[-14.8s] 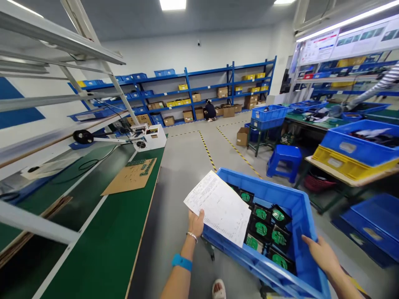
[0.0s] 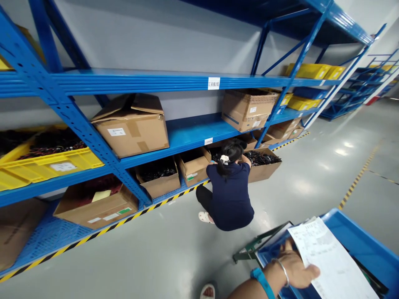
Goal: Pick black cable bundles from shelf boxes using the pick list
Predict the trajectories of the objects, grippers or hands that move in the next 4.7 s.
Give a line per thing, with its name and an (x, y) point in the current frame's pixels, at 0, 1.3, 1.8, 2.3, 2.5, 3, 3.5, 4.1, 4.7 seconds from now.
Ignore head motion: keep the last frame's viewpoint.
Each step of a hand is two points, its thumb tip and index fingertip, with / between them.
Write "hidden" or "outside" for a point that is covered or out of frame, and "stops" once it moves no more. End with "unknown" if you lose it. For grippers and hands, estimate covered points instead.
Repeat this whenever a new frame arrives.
blue plastic bin of circuit modules: hidden outside outside outside outside outside (398, 134) (394, 122) (392, 113)
white paper pick list: hidden (387, 236) (396, 198) (383, 163) (377, 153) (376, 137) (375, 127) (375, 116) (376, 110)
green metal cart: hidden (377, 284) outside outside (395, 179) (391, 157) (385, 140) (384, 127) (385, 118)

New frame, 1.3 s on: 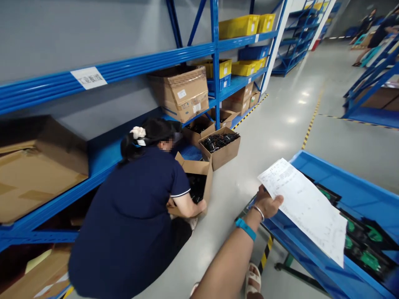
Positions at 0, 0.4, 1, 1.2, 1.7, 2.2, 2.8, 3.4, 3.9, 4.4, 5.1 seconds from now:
blue plastic bin of circuit modules: (340, 228) (368, 170) (347, 120) (341, 108) (332, 88) (328, 75) (326, 62) (325, 54) (326, 49) (327, 47) (329, 42)
white paper pick list: (304, 206) (318, 152) (313, 112) (310, 102) (310, 85) (311, 73) (311, 61) (313, 54) (316, 49) (317, 47) (320, 42)
green metal cart: (296, 267) (343, 201) (333, 141) (325, 124) (323, 101) (319, 84) (319, 70) (320, 60) (321, 54) (322, 51) (324, 46)
left hand: (283, 196)/(283, 185) (302, 150)/(302, 147) (305, 113)/(301, 113) (304, 102)/(299, 104) (305, 85)/(301, 88) (307, 73)/(305, 75) (309, 62)/(306, 63) (311, 54)/(309, 56) (315, 49)/(313, 51) (315, 46)/(313, 48) (320, 42)/(318, 43)

